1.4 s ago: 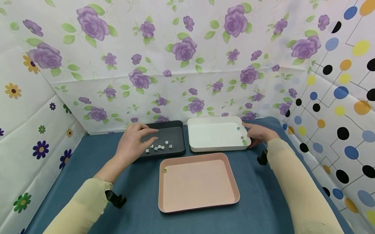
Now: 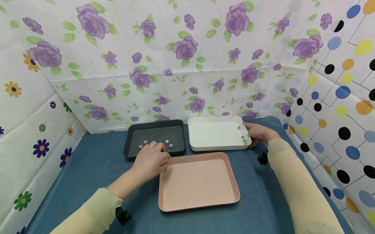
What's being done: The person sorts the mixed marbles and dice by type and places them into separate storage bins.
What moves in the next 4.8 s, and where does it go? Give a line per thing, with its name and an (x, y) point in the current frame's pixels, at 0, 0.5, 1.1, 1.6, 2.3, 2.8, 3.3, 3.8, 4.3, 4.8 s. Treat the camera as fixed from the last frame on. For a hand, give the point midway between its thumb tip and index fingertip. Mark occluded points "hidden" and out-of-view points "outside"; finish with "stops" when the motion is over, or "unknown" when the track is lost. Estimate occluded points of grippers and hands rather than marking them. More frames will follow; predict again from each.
yellow-green glass marble: (165, 170) hidden hidden hidden hidden hidden (181, 148) (186, 145) (191, 137) (197, 130)
left hand: (168, 160) (165, 165) (164, 166) (165, 165) (170, 164) (172, 158) (179, 148) (183, 144) (189, 136) (195, 130)

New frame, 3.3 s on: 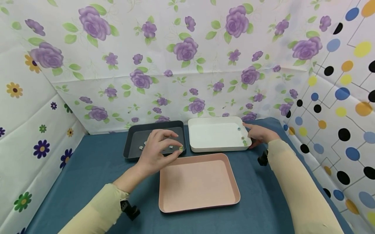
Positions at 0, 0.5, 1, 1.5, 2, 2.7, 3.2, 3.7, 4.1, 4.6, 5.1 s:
yellow-green glass marble: (181, 149) (186, 146) (192, 137) (198, 131) (198, 125) (199, 122) (199, 124) (197, 129) (197, 135) (199, 140) (204, 145)
left hand: (180, 149) (184, 144) (189, 136) (195, 130) (195, 125) (196, 122) (196, 125) (195, 130) (195, 136) (196, 140) (195, 135)

